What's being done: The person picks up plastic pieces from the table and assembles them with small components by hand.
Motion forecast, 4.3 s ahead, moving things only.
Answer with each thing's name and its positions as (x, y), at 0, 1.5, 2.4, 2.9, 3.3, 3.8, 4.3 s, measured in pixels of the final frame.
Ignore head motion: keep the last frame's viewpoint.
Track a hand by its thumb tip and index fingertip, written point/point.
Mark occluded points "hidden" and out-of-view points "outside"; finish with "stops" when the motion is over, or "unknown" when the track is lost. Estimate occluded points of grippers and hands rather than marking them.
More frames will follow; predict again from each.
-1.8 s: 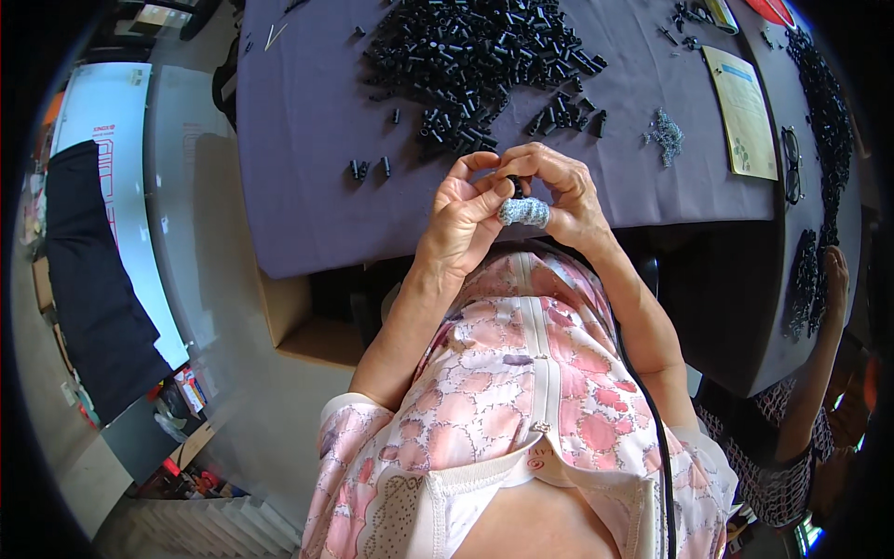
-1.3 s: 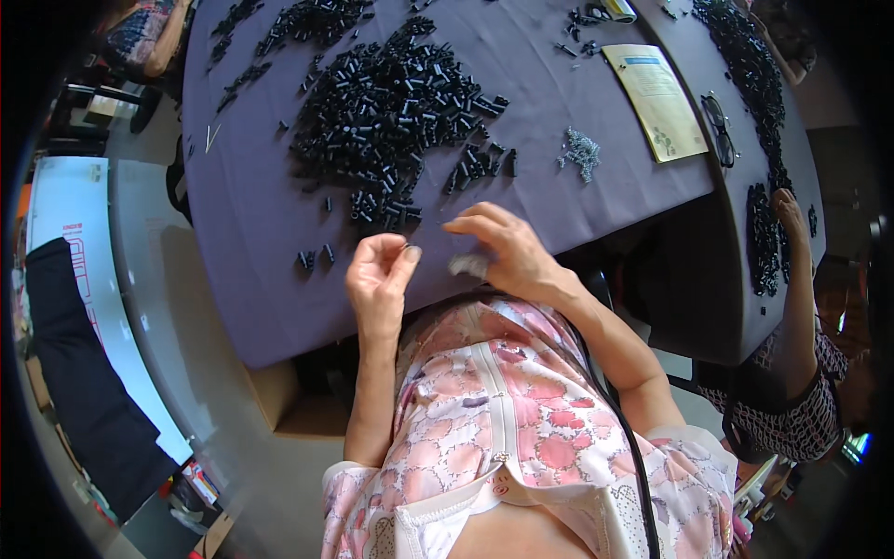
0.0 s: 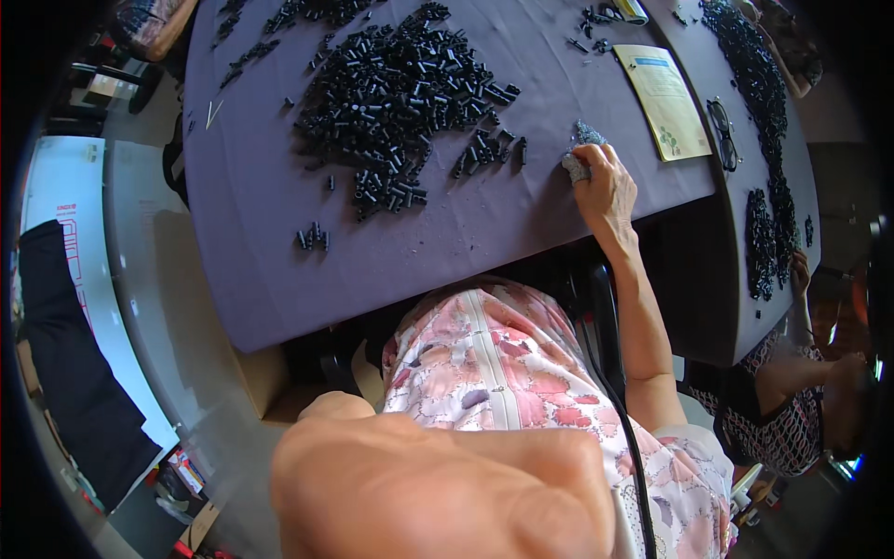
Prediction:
left hand: outside outside (507, 321)/(517, 281) (509, 211)/(507, 219) (515, 208)/(509, 230) (529, 207)/(530, 195) (529, 187)/(525, 189)
right hand: (585, 170)/(578, 152) (598, 169)/(591, 150) (579, 160)/(569, 144) (596, 155)/(585, 136) (584, 169)/(575, 153) (539, 210)/(533, 201) (553, 206)/(543, 178)

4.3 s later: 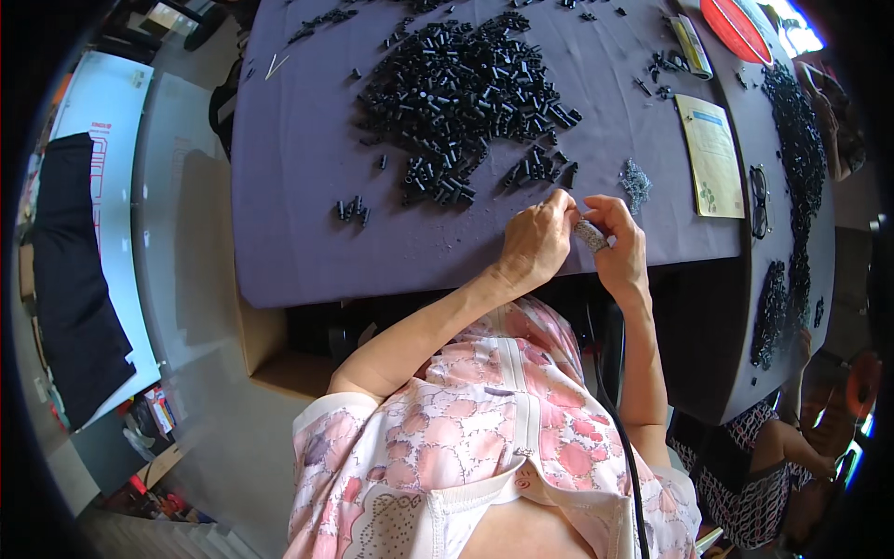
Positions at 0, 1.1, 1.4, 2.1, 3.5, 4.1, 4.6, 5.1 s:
black plastic piece: hidden hidden hidden (515, 211) (493, 218) stops
black plastic piece: hidden hidden hidden hidden hidden (520, 163) (499, 212) (498, 215)
left hand: (571, 210)/(566, 212) (518, 187)/(506, 173) (509, 187)/(502, 179) (511, 213)/(515, 199) (482, 209)/(486, 205) (480, 207)/(484, 202) (481, 210)/(483, 197) (485, 211)/(483, 194)
right hand: (589, 234)/(585, 205) (561, 235)/(553, 208) (556, 238)/(545, 211) (540, 235)/(529, 209) (531, 169)/(517, 158) (537, 186)/(522, 163) (515, 236)/(505, 214) (508, 231)/(506, 215)

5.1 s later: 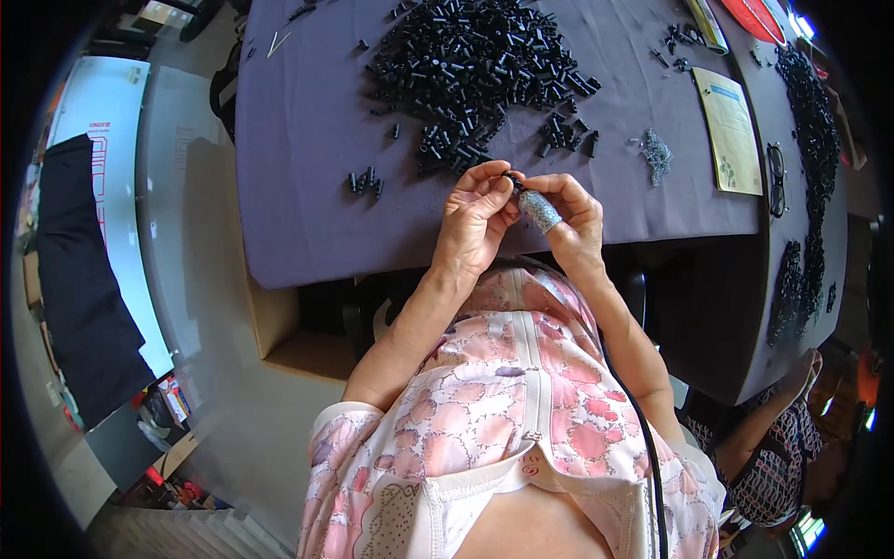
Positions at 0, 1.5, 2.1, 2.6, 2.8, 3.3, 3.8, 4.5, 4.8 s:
black plastic piece: (510, 182) (507, 185) (518, 185) (516, 188) (504, 195) (369, 189) (363, 174) stops
black plastic piece: (517, 184) (514, 190) (525, 188) (524, 189) (509, 200) (377, 184) (368, 174) stops
left hand: (503, 181)/(500, 163) (505, 186)/(493, 159) (511, 182)/(502, 158) (507, 192)/(500, 165) (496, 188)/(486, 172) (380, 189)/(373, 184) (369, 176)/(365, 169) (483, 173)/(487, 161) (485, 174)/(489, 164)
right hand: (528, 201)/(525, 185) (506, 211)/(500, 172) (519, 198)/(510, 170) (514, 198)/(509, 176) (570, 181)/(563, 155) (650, 145)/(638, 133) (614, 163)/(607, 145) (573, 204)/(567, 171) (572, 209)/(559, 180)

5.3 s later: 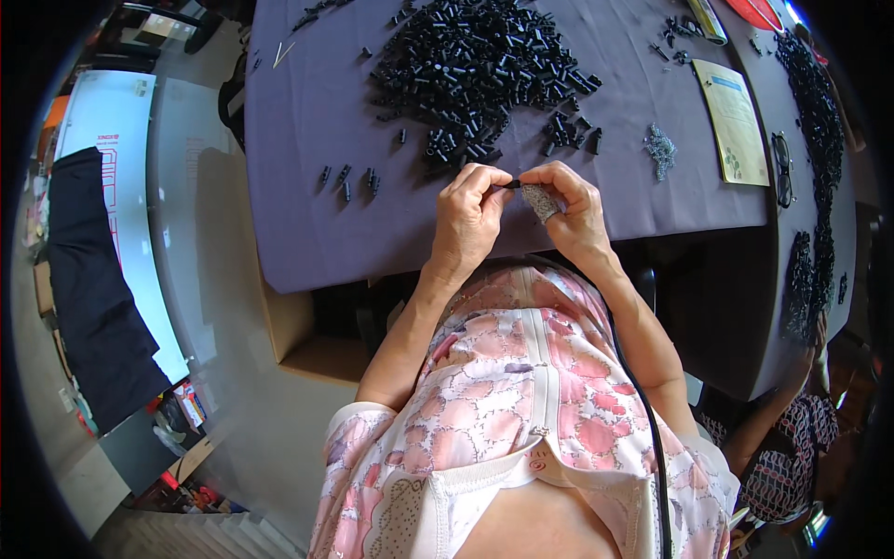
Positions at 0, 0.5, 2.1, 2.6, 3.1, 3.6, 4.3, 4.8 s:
left hand: (505, 190)/(506, 178) (501, 176)/(500, 167) (486, 180)/(486, 171) unknown
right hand: (544, 204)/(527, 178) (536, 213)/(525, 184) (518, 142)/(501, 130) (524, 152)/(498, 127) (524, 192)/(517, 173) (516, 200)/(510, 184) stops

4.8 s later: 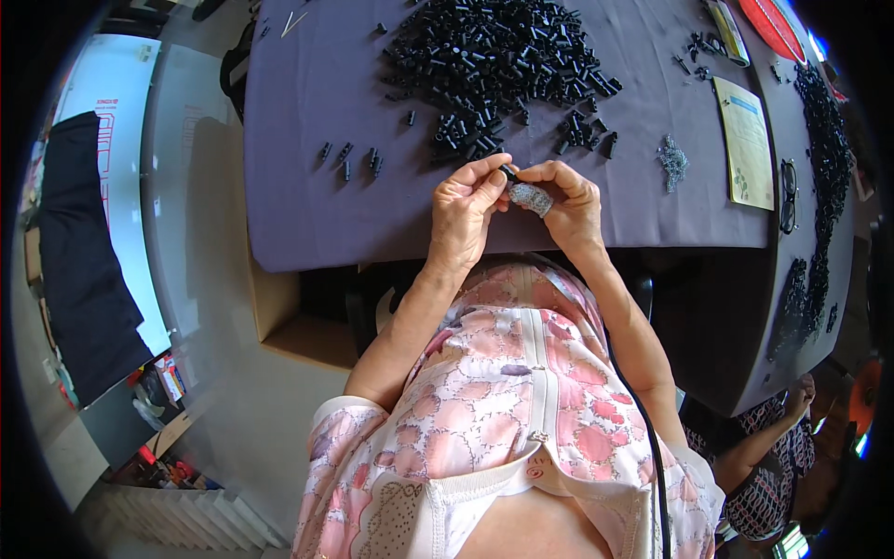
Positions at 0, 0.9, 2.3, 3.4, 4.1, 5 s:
black plastic piece: (506, 172) (508, 186) (519, 191) hidden hidden hidden
left hand: (500, 172)/(506, 158) (503, 179)/(499, 158) (519, 177)/(514, 160) (366, 147)/(350, 137) (340, 157)/(342, 143) (344, 156)/(337, 142)
right hand: (524, 193)/(521, 179) (502, 209)/(502, 172) (521, 194)/(517, 176) (548, 212)/(542, 194) (664, 178)/(662, 159) (598, 170)/(594, 149)

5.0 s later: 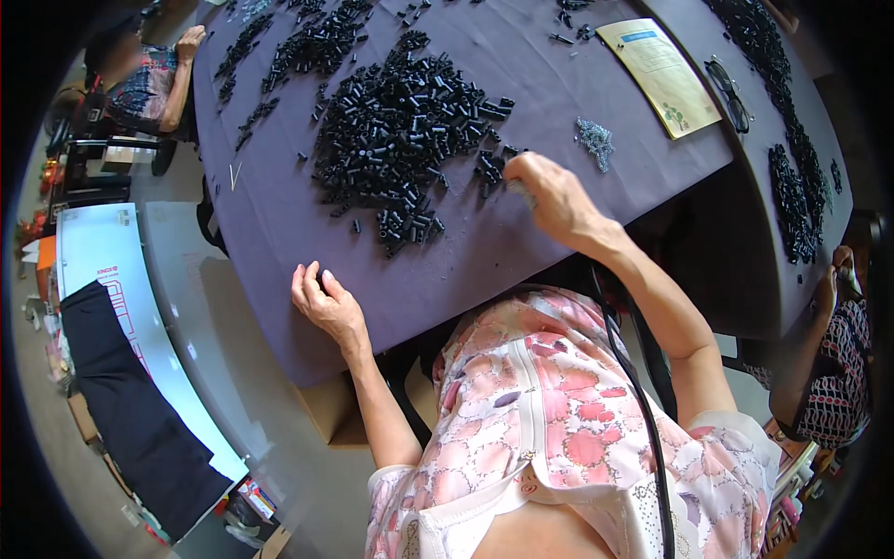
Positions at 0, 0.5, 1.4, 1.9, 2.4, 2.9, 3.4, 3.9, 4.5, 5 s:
left hand: (325, 273)/(314, 264) (325, 271)/(314, 264) (326, 270)/(315, 262) (328, 269)/(317, 261) (401, 228)/(399, 226) (455, 210)/(457, 200) (402, 223)/(398, 217) (434, 197)/(429, 189) (458, 188)/(459, 184) (452, 205)/(450, 185)
right hand: (531, 190)/(516, 176) (525, 166)/(505, 148) (429, 247)/(409, 247) (486, 194)/(466, 186) (556, 223)/(534, 195) (543, 222)/(526, 200) (544, 225)/(526, 202) (545, 226)/(523, 203) (543, 222)/(522, 203) (529, 225)/(514, 206)

